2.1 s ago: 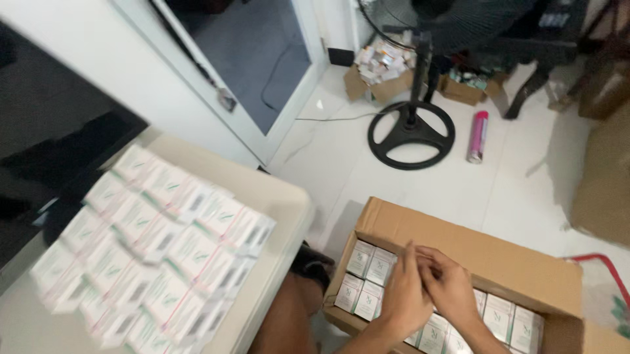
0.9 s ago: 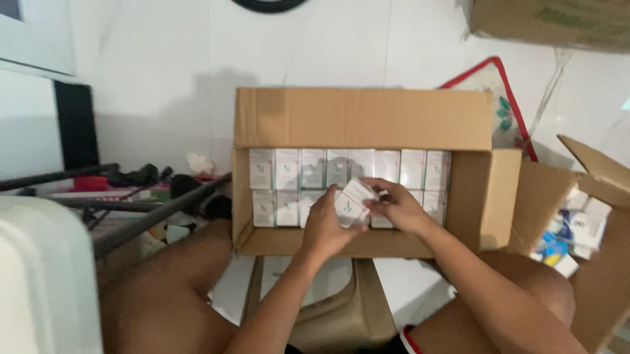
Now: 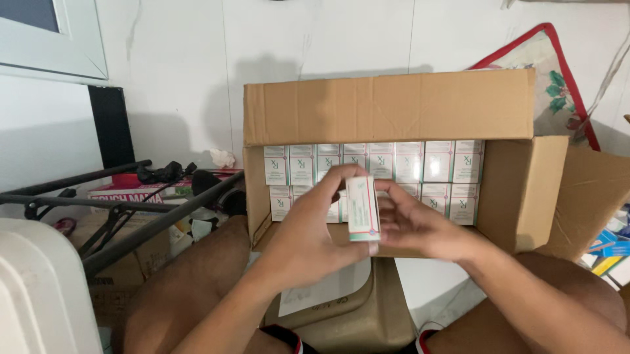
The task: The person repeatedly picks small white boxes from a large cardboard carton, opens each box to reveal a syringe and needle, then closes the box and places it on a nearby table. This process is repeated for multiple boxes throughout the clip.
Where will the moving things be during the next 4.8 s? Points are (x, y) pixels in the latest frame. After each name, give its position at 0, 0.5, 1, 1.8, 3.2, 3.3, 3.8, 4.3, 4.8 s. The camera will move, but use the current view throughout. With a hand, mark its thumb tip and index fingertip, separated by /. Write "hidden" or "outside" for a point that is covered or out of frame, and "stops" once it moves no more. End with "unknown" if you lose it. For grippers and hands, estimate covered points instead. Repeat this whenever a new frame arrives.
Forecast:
small white Rx medicine box: (362, 208) (376, 210) (376, 199) (362, 204) (356, 196) (355, 195) (357, 198) (362, 214) (356, 210)
left hand: (372, 253)/(365, 180) (392, 234)/(368, 197) (392, 235)/(378, 164) (366, 231)/(381, 177) (370, 222)/(358, 163) (368, 219)/(358, 161) (368, 231)/(360, 163) (370, 259)/(374, 180) (381, 244)/(374, 175)
right hand: (378, 236)/(362, 181) (378, 226)/(392, 185) (389, 211)/(387, 168) (390, 209)/(387, 177) (381, 222)/(378, 203) (381, 218)/(382, 205) (383, 228)/(384, 218) (380, 251)/(409, 221) (389, 247)/(395, 212)

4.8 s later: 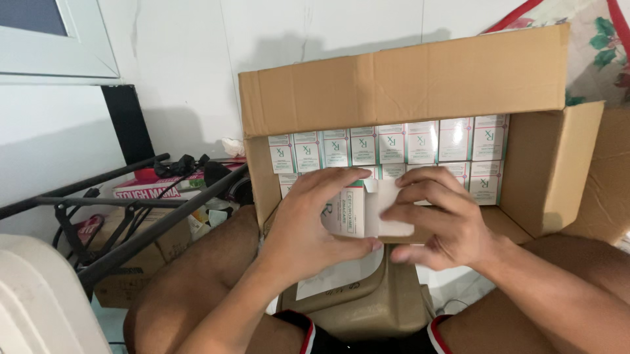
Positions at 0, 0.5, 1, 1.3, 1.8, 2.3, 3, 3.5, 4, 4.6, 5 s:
small white Rx medicine box: (349, 210) (354, 205) (362, 205) (365, 207) (352, 196) (362, 201) (350, 195) (354, 205) (347, 206) (346, 209) (336, 204)
left hand: (375, 248)/(367, 173) (379, 233)/(367, 165) (376, 242)/(368, 160) (373, 240)/(376, 170) (362, 222)/(361, 166) (378, 227)/(365, 168) (368, 217)/(357, 168) (365, 216)/(350, 165) (369, 222)/(367, 166) (368, 227)/(366, 186) (365, 222)/(353, 191)
right hand: (386, 249)/(392, 211) (381, 226)/(382, 175) (382, 238)/(382, 165) (385, 238)/(384, 169) (393, 187)/(387, 165) (377, 206)/(382, 175) (370, 219)/(362, 205) (394, 196)/(404, 195) (409, 184)/(404, 177) (402, 195)/(396, 180) (394, 193)/(395, 183)

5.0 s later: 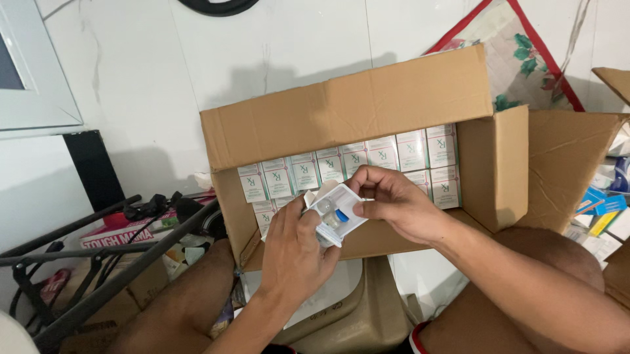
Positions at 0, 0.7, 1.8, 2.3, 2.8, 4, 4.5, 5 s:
small white Rx medicine box: (303, 226) (304, 225) (307, 224) (307, 223) (304, 224) (291, 227) stops
white plastic tray with blue-capped vial: (338, 212) (339, 212) (338, 212) (337, 212) (343, 212) (351, 208) stops
right hand: (355, 210)/(355, 200) (356, 213)/(357, 201) (355, 214)/(355, 203) (356, 214)/(356, 201) (361, 215)/(351, 191) (350, 201)/(343, 189) (357, 190)/(343, 187) (350, 200)/(341, 190)

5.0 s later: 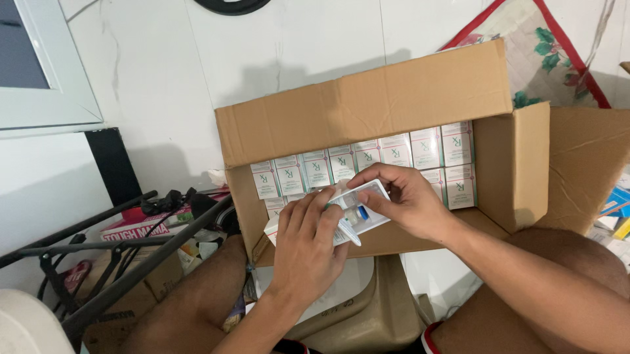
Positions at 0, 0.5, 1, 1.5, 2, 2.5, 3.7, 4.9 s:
small white Rx medicine box: (302, 223) (301, 223) (303, 226) (306, 227) (313, 223) (334, 216) (352, 219) (348, 226)
left hand: (343, 237)/(338, 207) (340, 237)/(340, 207) (340, 241)/(338, 207) (342, 239)/(346, 197) (342, 236)/(337, 201) (356, 232)/(320, 186) (370, 248)/(345, 212) (364, 246)/(338, 203)
right hand: (361, 197)/(351, 187) (359, 199)/(347, 188) (356, 197)/(364, 190) (365, 184)/(363, 188) (356, 213)/(358, 187) (365, 223)/(371, 199) (361, 240)/(353, 182) (355, 235)/(359, 217)

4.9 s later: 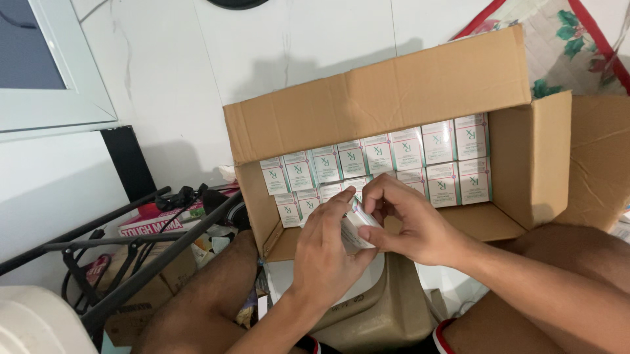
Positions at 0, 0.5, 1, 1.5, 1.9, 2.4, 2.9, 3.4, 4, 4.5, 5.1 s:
small white Rx medicine box: (356, 224) (347, 216) (348, 226) (342, 215) (298, 263) outside outside outside outside outside hidden
left hand: (373, 245)/(346, 201) (369, 233)/(333, 194) (365, 228)/(336, 192) (327, 202)/(314, 184) (263, 268)/(241, 227) outside outside outside outside outside outside
right hand: (363, 233)/(368, 215) (362, 252)/(364, 213) (374, 210)/(367, 201) (361, 266)/(350, 186) (330, 290)/(321, 229) outside outside outside outside outside outside

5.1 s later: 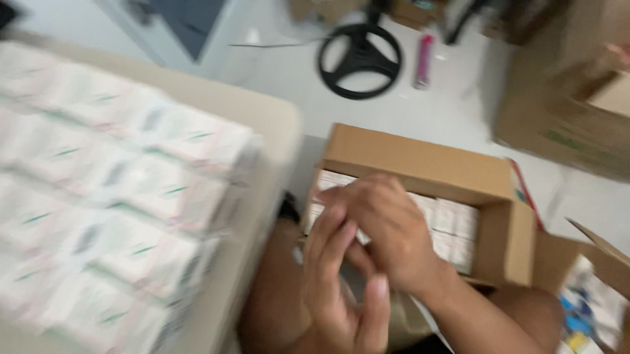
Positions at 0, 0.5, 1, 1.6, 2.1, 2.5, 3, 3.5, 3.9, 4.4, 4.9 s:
small white Rx medicine box: hidden hidden (368, 227) (392, 212) (440, 193) (438, 190) (434, 194) (436, 195) (451, 200) (448, 196) (427, 211)
left hand: (375, 282)/(343, 234) (399, 168)/(398, 168) (389, 144)/(394, 148) (408, 165)/(402, 159) (459, 187)/(445, 170) (432, 177)/(418, 178) (424, 185)/(406, 175) (425, 192)/(409, 172) (444, 195)/(428, 188) (427, 222)/(404, 191) (423, 241)/(402, 196)
right hand: (335, 225)/(329, 200) (416, 227)/(415, 223) (359, 213)/(367, 201) (399, 225)/(400, 206) (448, 226)/(448, 198) (471, 205)/(469, 191) (464, 206)/(467, 184) (473, 210)/(474, 188) (474, 210)/(473, 192) (491, 199)/(484, 183) (462, 206)/(475, 200)

